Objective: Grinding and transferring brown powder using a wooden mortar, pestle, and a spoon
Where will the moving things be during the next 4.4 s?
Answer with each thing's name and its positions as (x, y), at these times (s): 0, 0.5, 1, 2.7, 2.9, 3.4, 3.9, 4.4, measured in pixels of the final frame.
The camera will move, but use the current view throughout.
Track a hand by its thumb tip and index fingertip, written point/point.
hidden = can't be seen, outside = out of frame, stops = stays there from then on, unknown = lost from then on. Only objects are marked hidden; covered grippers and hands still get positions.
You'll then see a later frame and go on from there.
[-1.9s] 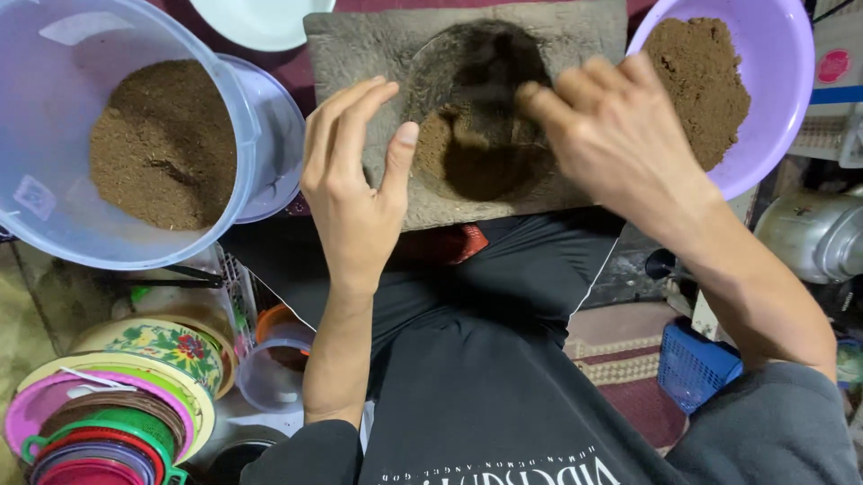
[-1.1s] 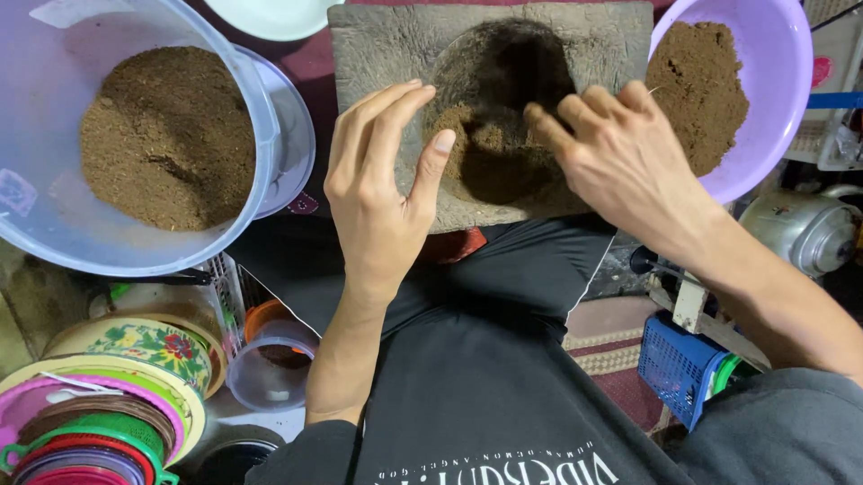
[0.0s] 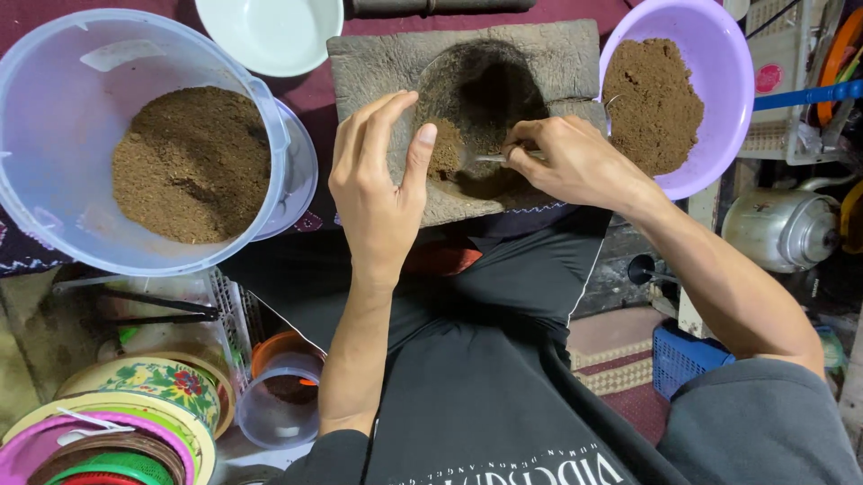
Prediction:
metal spoon: (512, 159) (563, 139) (722, 120) (513, 123) (510, 123) (503, 107) (530, 119) hidden
left hand: (427, 126)/(413, 98) (376, 153)/(416, 63) (594, 64)/(650, 27) (469, 338)/(480, 386) (443, 361)/(458, 403) unknown
right hand: (513, 151)/(508, 139) (603, 136)/(589, 159) (760, 124)/(747, 141) (542, 130)/(539, 126) (538, 131)/(532, 124) (520, 121)/(517, 116) (535, 130)/(542, 129) (518, 124)/(517, 122)

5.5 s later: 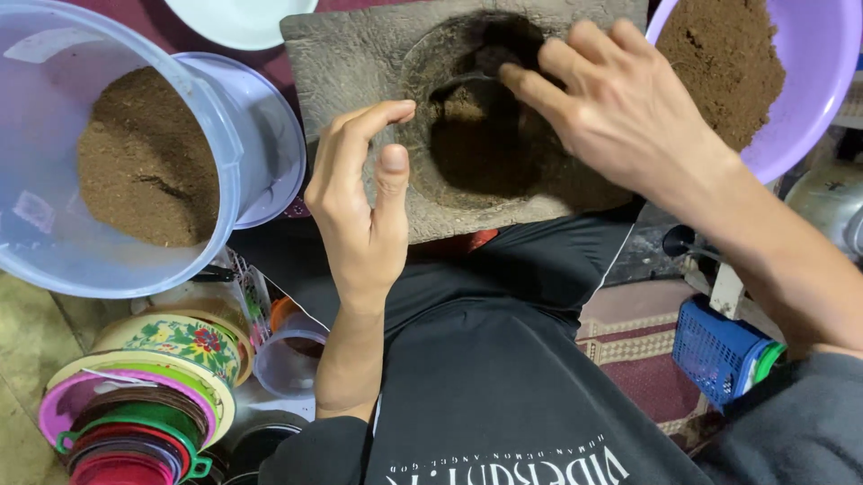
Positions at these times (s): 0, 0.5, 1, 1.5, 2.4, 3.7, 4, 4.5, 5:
metal spoon: (537, 73) (528, 139) (529, 146) (666, 135) (780, 115) (514, 120) (518, 127) (521, 120) (518, 108)
left hand: (392, 154)/(409, 113) (369, 158)/(400, 111) (370, 168)/(407, 111) (477, 137)/(557, 44) (787, 237)/(784, 217) (385, 137)/(384, 101) (386, 137)/(384, 101) (387, 137)/(383, 103) (231, 272)/(287, 225)
right hand: (534, 99)/(514, 73) (543, 144)/(534, 134) (542, 150)/(541, 145) (736, 148)/(718, 139) (848, 159)/(839, 143) (534, 117)/(526, 108) (528, 127)/(521, 116) (531, 114)/(529, 106) (500, 109)/(543, 96)

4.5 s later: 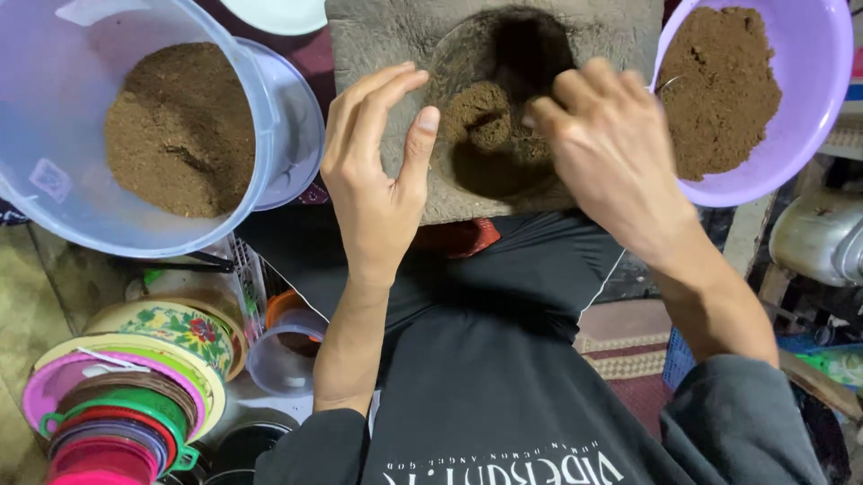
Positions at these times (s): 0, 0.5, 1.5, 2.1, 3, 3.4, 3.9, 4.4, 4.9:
metal spoon: (537, 121) (537, 106) (544, 93) stops
white bowl: (276, 13) (276, 13) (276, 13) (276, 13) outside outside outside outside outside
left hand: (430, 109)/(425, 81) (280, 222)/(328, 189) outside outside outside outside outside outside outside
right hand: (550, 111)/(548, 104) (523, 103)/(566, 92) outside outside outside outside outside outside outside

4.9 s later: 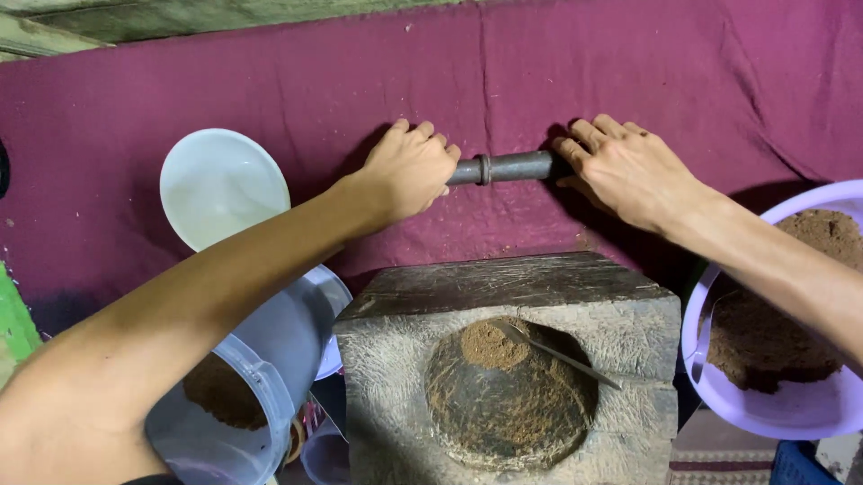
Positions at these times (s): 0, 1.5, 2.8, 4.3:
metal spoon: (558, 354) (570, 355) (573, 412) (549, 410)
dark cylindrical pestle: (491, 168) (448, 402) (392, 407) (383, 412)
left hand: (442, 191)/(444, 159) outside outside outside
right hand: (594, 173)/(568, 147) (575, 369)/(596, 357) (571, 421)/(556, 407) (545, 416)/(532, 397)

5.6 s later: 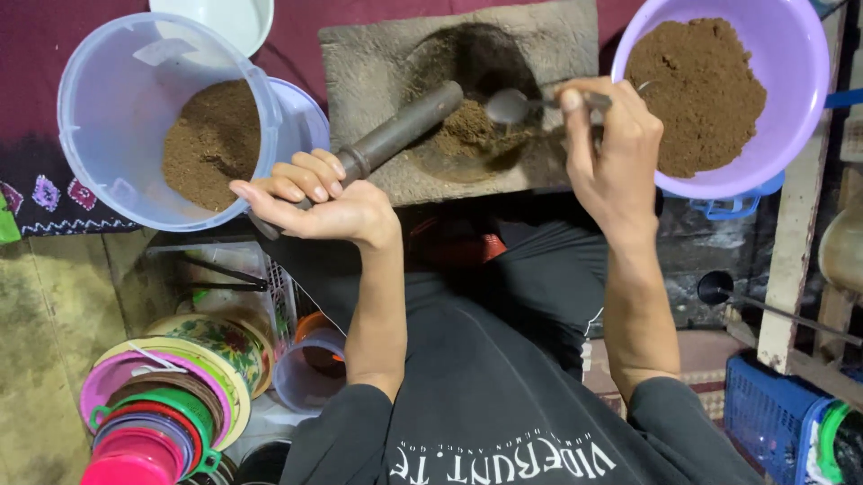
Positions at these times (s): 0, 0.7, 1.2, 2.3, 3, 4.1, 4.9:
metal spoon: (550, 104) (627, 58) (614, 69) (601, 91) stops
dark cylindrical pestle: (361, 158) (470, 122) (481, 121) (489, 138) (482, 151) (475, 132) (474, 136)
left hand: (238, 190)/(302, 202) (494, 76)/(481, 125) (512, 78)/(480, 132) (515, 136)/(491, 143) (489, 124)/(480, 162) (487, 106)/(473, 152) (474, 92)/(475, 142)
right hand: (576, 91)/(564, 93) (691, 85)/(656, 76) (671, 96)/(641, 79) (655, 120)/(621, 101) (658, 118)/(619, 98) stops

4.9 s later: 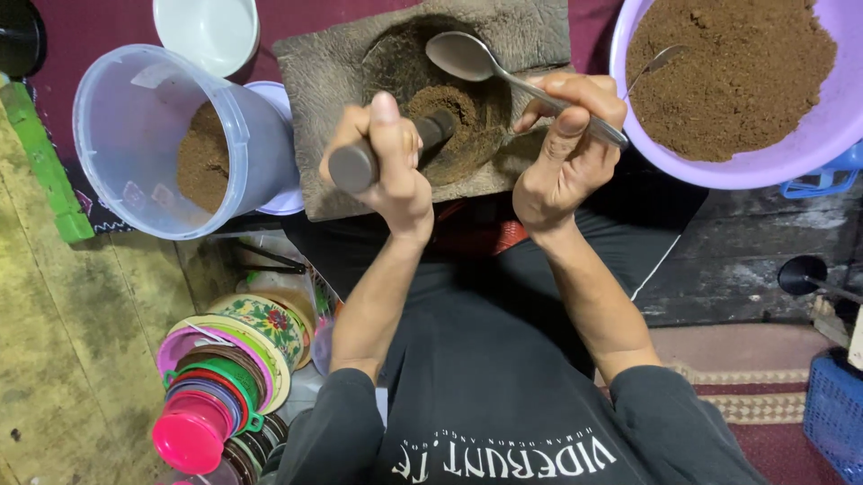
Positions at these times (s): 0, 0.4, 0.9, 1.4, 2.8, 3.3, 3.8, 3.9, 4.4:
dark cylindrical pestle: (394, 148) (365, 136) (403, 165) (395, 143) (395, 135) (349, 149) (382, 156) (367, 156) (384, 165)
left hand: (383, 104)/(400, 153) (401, 116)/(372, 156) (410, 141)/(409, 172) (392, 94)/(412, 145) (399, 95)/(399, 144) (287, 132)/(329, 168) (388, 134)/(396, 161) (372, 129)/(376, 171) (393, 133)/(392, 175)

